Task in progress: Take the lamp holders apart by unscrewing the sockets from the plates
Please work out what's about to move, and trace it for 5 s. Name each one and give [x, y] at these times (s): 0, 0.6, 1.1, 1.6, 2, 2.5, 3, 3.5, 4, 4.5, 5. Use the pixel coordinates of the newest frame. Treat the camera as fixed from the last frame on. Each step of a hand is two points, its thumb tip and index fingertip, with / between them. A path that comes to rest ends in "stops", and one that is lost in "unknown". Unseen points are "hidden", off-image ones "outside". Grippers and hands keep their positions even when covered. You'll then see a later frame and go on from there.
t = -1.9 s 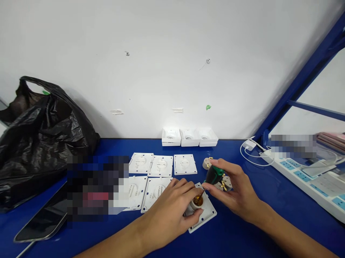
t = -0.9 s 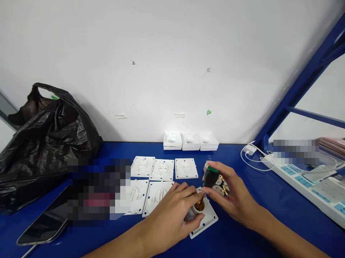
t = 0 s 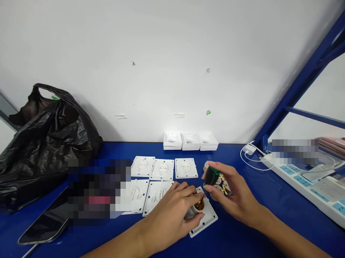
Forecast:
green and black screwdriver: [210, 180] [210, 180] [213, 183] [204, 181] [207, 183] [206, 182] [212, 186] [213, 183] [213, 182] [233, 162] [227, 167]
white plate with brass socket: [201, 213] [201, 212] [201, 213] [198, 211] [198, 212] [199, 213] [199, 212] [199, 212] [199, 212] [197, 210] [196, 220]
left hand: [203, 216]/[202, 211] [203, 216]/[205, 208] [203, 217]/[207, 205] [200, 214]/[203, 207] [200, 212]/[201, 207] [202, 213]/[201, 207] [201, 213]/[202, 206] [201, 213]/[205, 201] [200, 213]/[205, 202] [198, 216]/[202, 206] [205, 227]/[192, 213]
right hand: [208, 189]/[209, 165] [208, 189]/[209, 166] [213, 187]/[211, 166] [202, 184]/[198, 165] [203, 192]/[210, 174] [208, 189]/[209, 171] [212, 190]/[216, 174] [211, 182]/[215, 168] [210, 188]/[215, 168] [231, 150]/[233, 144] [218, 164]/[217, 158]

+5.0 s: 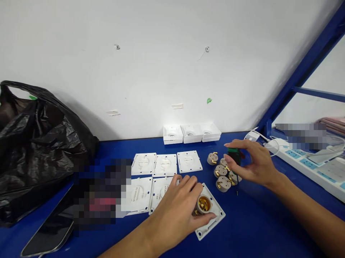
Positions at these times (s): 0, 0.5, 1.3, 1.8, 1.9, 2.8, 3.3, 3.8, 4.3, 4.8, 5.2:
green and black screwdriver: [234, 158] [240, 157] [234, 172] [231, 179] [230, 180] [233, 177] [229, 187] [231, 188] [228, 192] stops
left hand: [214, 217]/[199, 206] [212, 243]/[207, 193] [210, 240]/[206, 189] [209, 242]/[204, 187] [209, 241]/[204, 186] [210, 241]/[203, 188] [209, 242]/[205, 187] [209, 241]/[204, 187] [212, 240]/[204, 186] stops
right hand: [224, 155]/[223, 149] [230, 149]/[233, 142] [239, 167]/[244, 155] [232, 180]/[240, 164] [232, 181]/[240, 165] [234, 177]/[245, 162] [228, 191]/[237, 173] [234, 190]/[243, 173] [230, 195]/[239, 178] [225, 199]/[235, 181] [230, 198]/[236, 180]

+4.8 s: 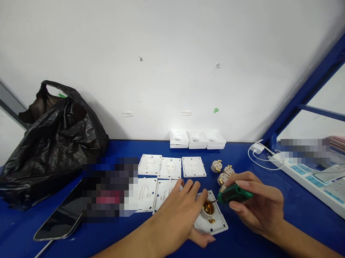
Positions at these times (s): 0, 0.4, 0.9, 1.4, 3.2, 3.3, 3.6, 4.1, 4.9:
left hand: [213, 248]/[207, 192] [212, 248]/[207, 192] [212, 247]/[206, 193] [213, 247]/[207, 193] [211, 245]/[209, 214] [212, 245]/[210, 215] [212, 241]/[208, 210] [211, 243]/[208, 213] [211, 238]/[207, 213]
right hand: [230, 203]/[241, 183] [236, 202]/[242, 183] [227, 200]/[234, 185] [226, 201]/[229, 185] [228, 201]/[228, 187] [231, 201]/[230, 186] [230, 202]/[232, 184] [235, 199]/[241, 180] [232, 200]/[240, 184]

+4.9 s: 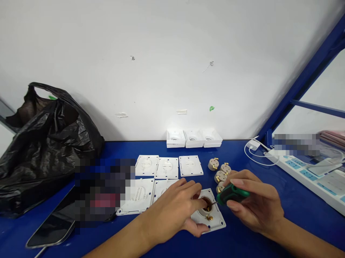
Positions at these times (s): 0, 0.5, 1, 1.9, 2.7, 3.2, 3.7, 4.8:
green and black screwdriver: [228, 194] [228, 194] [228, 193] [226, 190] [222, 190] [226, 192] [220, 188] [220, 183]
left hand: [208, 236]/[204, 212] [209, 238]/[204, 212] [210, 238]/[206, 211] [209, 238]/[205, 212] [209, 234]/[204, 210] [208, 238]/[205, 206] [207, 235]/[208, 206] [207, 233]/[210, 203]
right hand: [227, 198]/[234, 182] [226, 196]/[231, 181] [229, 196]/[233, 179] [225, 193]/[229, 178] [215, 193]/[218, 175] [215, 195]/[226, 177] [215, 197]/[221, 173] [216, 192]/[220, 168]

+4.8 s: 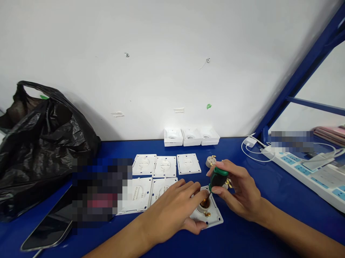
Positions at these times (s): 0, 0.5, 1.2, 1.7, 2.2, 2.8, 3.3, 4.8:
green and black screwdriver: [216, 181] [224, 182] [211, 176] [222, 181] [218, 183] stops
left hand: [205, 229]/[207, 200] [206, 228]/[208, 201] [207, 228]/[205, 202] [206, 220]/[205, 204] [206, 218]/[204, 206] [206, 218]/[204, 205] [206, 218]/[202, 207] [208, 216]/[205, 206]
right hand: [213, 189]/[216, 166] [216, 185]/[225, 168] [212, 182]/[208, 158] [213, 185]/[217, 164] [216, 186]/[214, 170] [216, 189]/[213, 169] [220, 191]/[210, 171] [214, 189]/[212, 168]

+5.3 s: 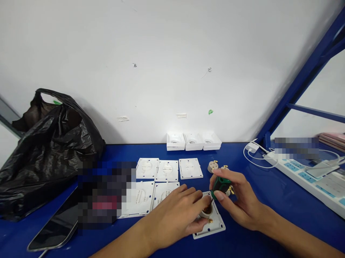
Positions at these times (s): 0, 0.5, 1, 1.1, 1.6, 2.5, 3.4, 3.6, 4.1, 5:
right hand: [217, 194]/[214, 173] [217, 194]/[214, 173] [217, 194]/[214, 173] [217, 193]/[214, 173] [217, 194]/[214, 173] [219, 196]/[214, 178] [224, 190]/[221, 178] [222, 191]/[219, 177] [223, 192]/[219, 177] [221, 192]/[218, 174]

